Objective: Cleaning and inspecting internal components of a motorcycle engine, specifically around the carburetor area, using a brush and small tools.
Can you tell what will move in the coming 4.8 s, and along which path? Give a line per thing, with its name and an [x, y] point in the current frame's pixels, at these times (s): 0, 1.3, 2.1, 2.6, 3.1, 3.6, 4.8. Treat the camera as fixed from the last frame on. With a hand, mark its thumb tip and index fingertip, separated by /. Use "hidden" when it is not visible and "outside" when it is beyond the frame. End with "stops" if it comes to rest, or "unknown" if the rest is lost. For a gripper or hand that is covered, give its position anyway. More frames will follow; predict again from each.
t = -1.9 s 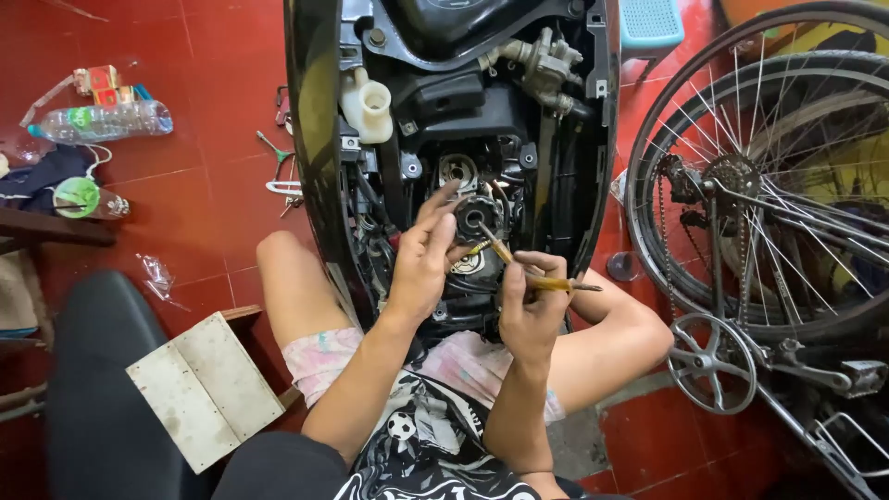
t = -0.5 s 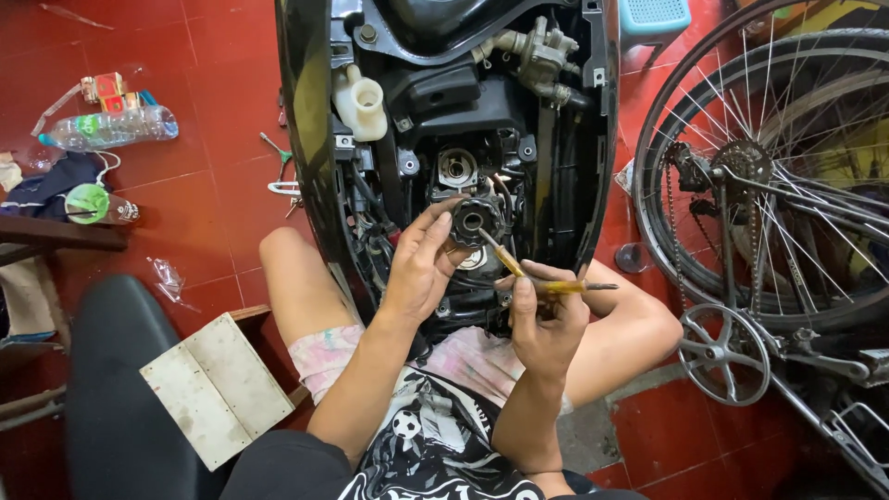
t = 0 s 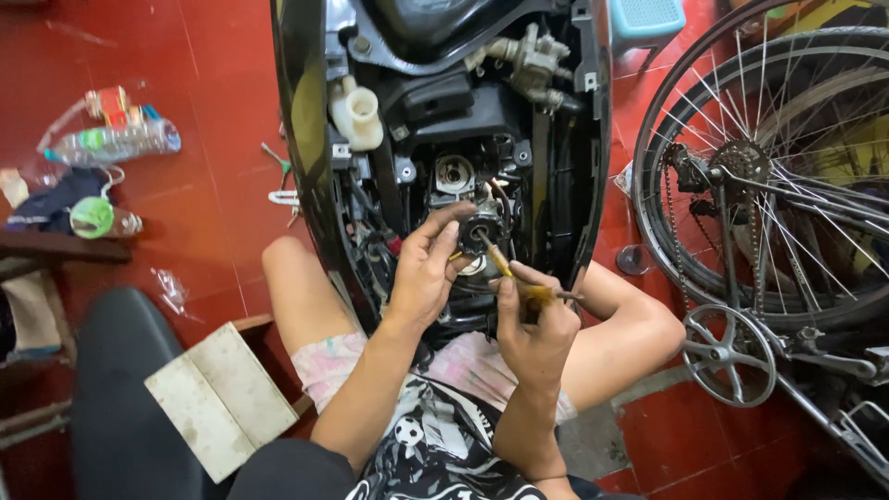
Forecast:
black round carburetor diaphragm with slide and needle: [478, 233] [466, 247] [461, 270] [444, 240] [448, 237] [485, 246] [451, 238]
yellow three-way screwdriver: [525, 290] [499, 282] [483, 302] [474, 279] [468, 286] [529, 289] [532, 299]
left hand: [452, 226]/[465, 208] [452, 229]/[451, 189] [427, 208]/[443, 247] [412, 192]/[433, 223] [410, 191]/[433, 213] [437, 187]/[457, 212] [417, 192]/[434, 210]
right hand: [510, 279]/[514, 266] [498, 274]/[496, 266] [470, 279]/[466, 287] [446, 259]/[452, 256] [465, 253]/[457, 244] [497, 267]/[501, 257] [563, 299]/[522, 274]

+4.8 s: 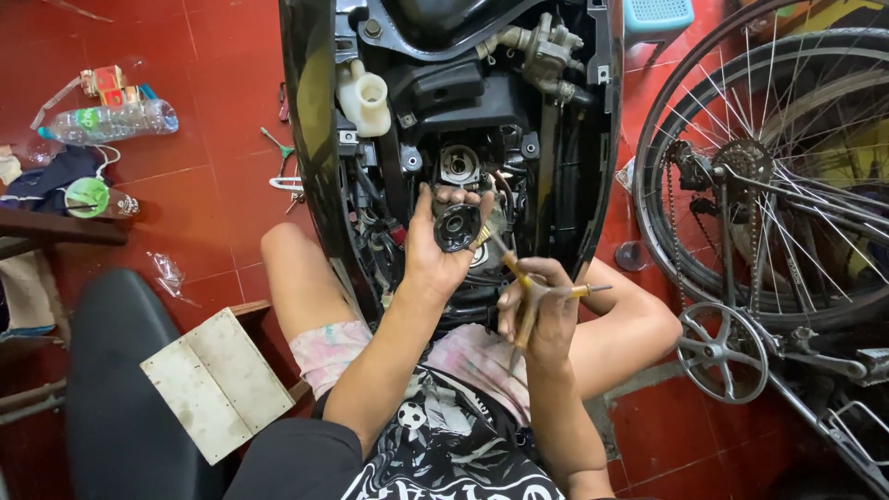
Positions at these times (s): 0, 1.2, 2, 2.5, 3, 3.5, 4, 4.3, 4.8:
black round carburetor diaphragm with slide and needle: [456, 226] [444, 221] [451, 229] [456, 233] [457, 240] [479, 279] [480, 288] [471, 269] [456, 258]
yellow three-way screwdriver: [536, 290] [509, 270] [491, 275] [488, 271] [493, 271] [505, 301] [494, 317] [491, 301] [482, 292]
left hand: [422, 178]/[439, 197] [426, 181]/[432, 193] [437, 183]/[441, 195] [435, 177]/[446, 203] [437, 184]/[450, 216] [480, 215]/[467, 270] [476, 198]/[460, 261] [466, 189]/[449, 246] [442, 183]/[432, 239]
right hand: [569, 291]/[526, 265] [506, 250]/[497, 234] [473, 250]/[466, 244] [480, 247]/[469, 242] [485, 248]/[477, 249] [503, 278]/[479, 277] [491, 288]/[474, 314] [483, 268]/[465, 312] [466, 256]/[462, 287]

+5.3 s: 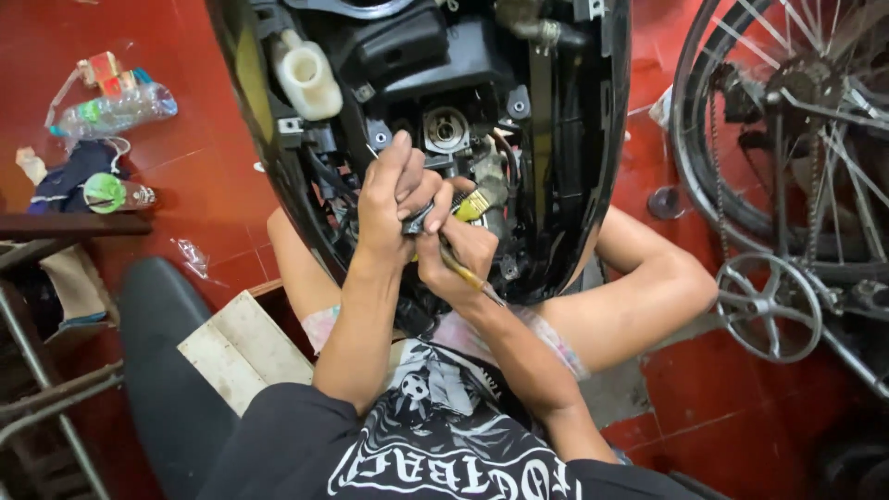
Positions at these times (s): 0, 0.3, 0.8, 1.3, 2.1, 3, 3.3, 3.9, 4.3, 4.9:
black round carburetor diaphragm with slide and needle: [418, 218] [411, 223] [406, 232] [420, 250] [408, 203] [416, 207] [425, 207] [438, 206] [418, 202] [418, 211]
yellow three-way screwdriver: [449, 260] [442, 259] [433, 283] [456, 285] [513, 282] [534, 245] [537, 240] [493, 238] [501, 259] [526, 277]
left hand: [394, 132]/[393, 200] [381, 141]/[384, 200] [387, 157]/[379, 209] [389, 167]/[399, 231] [382, 162]/[404, 163] [394, 165]/[415, 176] [393, 167]/[417, 176] [399, 168]/[424, 173] stops
right hand: [430, 219]/[432, 249] [423, 219]/[423, 246] [411, 239]/[418, 249] [428, 243]/[435, 272] [478, 269]/[479, 234] [532, 244]/[576, 245] [534, 241]/[583, 254] [473, 231]/[517, 262] [474, 249]/[514, 285] [502, 268]/[547, 309]

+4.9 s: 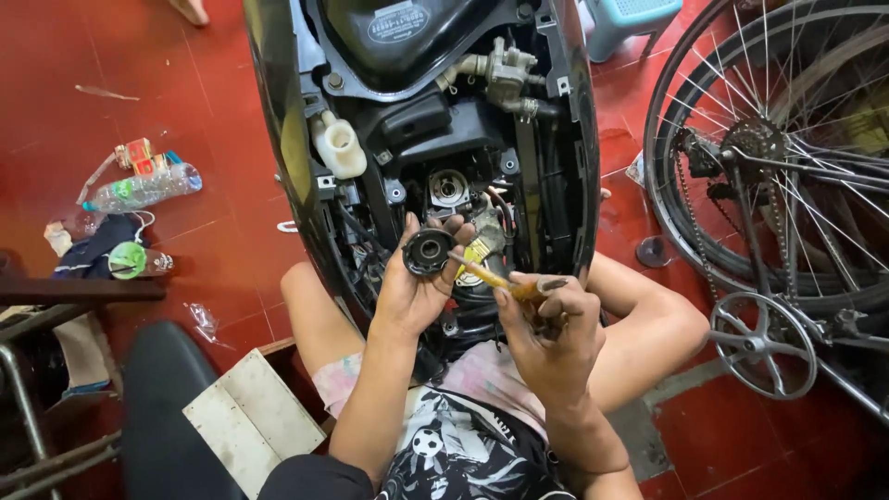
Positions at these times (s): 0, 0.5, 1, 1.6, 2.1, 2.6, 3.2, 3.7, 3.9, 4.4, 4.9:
black round carburetor diaphragm with slide and needle: [428, 251] [433, 248] [437, 251] [442, 256] [449, 253] [449, 265] [455, 302] [455, 311] [460, 305] [457, 291] [442, 268]
yellow three-way screwdriver: [524, 293] [515, 291] [489, 281] [478, 278] [477, 270] [497, 284] [493, 335] [491, 321] [493, 319] [486, 326] [461, 307]
left hand: [408, 216]/[434, 219] [408, 219]/[434, 224] [407, 219]/[437, 224] [410, 222]/[439, 228] [417, 217]/[436, 226] [417, 231]/[437, 244] [418, 237]/[434, 281] [425, 242]/[433, 289] [427, 238]/[437, 285] [420, 228]/[435, 271] [404, 215]/[420, 255]
right hand: [503, 287]/[544, 319] [494, 287]/[533, 316] [474, 278]/[509, 309] [461, 272]/[487, 296] [469, 274]/[468, 265] [482, 271]/[476, 266] [473, 300]/[467, 307] [482, 292]/[473, 305] [488, 290]/[467, 304] [462, 291]/[464, 300] [445, 278]/[448, 275]

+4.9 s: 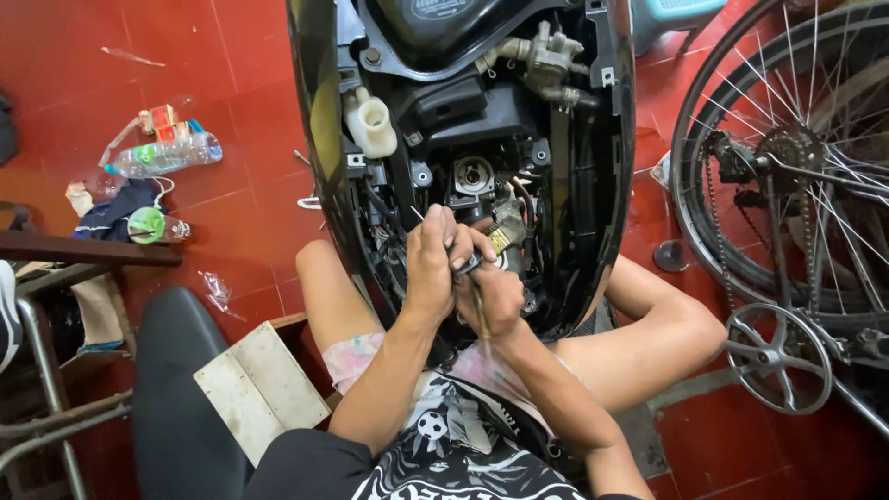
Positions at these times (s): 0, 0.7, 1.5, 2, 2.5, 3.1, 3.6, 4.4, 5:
black round carburetor diaphragm with slide and needle: [465, 262] [441, 247] [449, 234] [467, 238] [480, 252] [476, 257] [477, 257] [459, 251] [458, 250]
yellow three-way screwdriver: [479, 303] [509, 289] [520, 288] [528, 282] [525, 282] [566, 268] [538, 266] [538, 252] [526, 262]
left hand: [432, 206]/[444, 248] [391, 196]/[424, 221] [426, 197]/[453, 210] [459, 208]/[494, 221] [471, 232]/[496, 230] [461, 227]/[496, 234] [462, 231]/[476, 253] [443, 222]/[475, 228] [444, 222]/[488, 226]
right hand: [465, 272]/[469, 270] [476, 269]/[474, 252] [503, 265]/[501, 250] [505, 246]/[500, 225] [525, 252]/[514, 256] [601, 256]/[566, 257] [565, 266]/[530, 266] [504, 251]/[554, 186] [510, 283]/[512, 218]

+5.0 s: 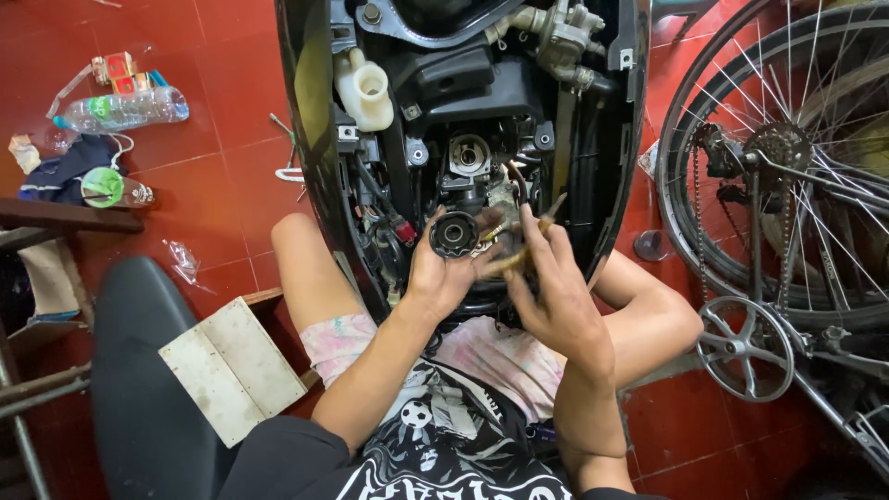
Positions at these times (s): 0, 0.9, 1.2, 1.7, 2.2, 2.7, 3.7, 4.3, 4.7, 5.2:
yellow three-way screwdriver: [528, 254] [510, 250] [501, 251] [502, 249] [500, 248] [499, 248] [501, 248] [501, 246] [491, 255] [498, 253]
left hand: [440, 204]/[485, 211] [437, 206]/[474, 211] [450, 209]/[479, 204] [446, 211]/[472, 212] [452, 207]/[479, 216] [440, 206]/[479, 210] [450, 202]/[476, 216] [443, 209]/[481, 217] [439, 205]/[482, 206] [451, 201]/[465, 202]
right hand: [509, 274]/[517, 207] [499, 260]/[489, 231] [483, 263]/[463, 234] [484, 260]/[468, 231] [483, 260]/[464, 232] [479, 259]/[468, 228] [483, 259]/[467, 233] [484, 257]/[469, 230] [477, 257]/[486, 249] [505, 261]/[487, 250]

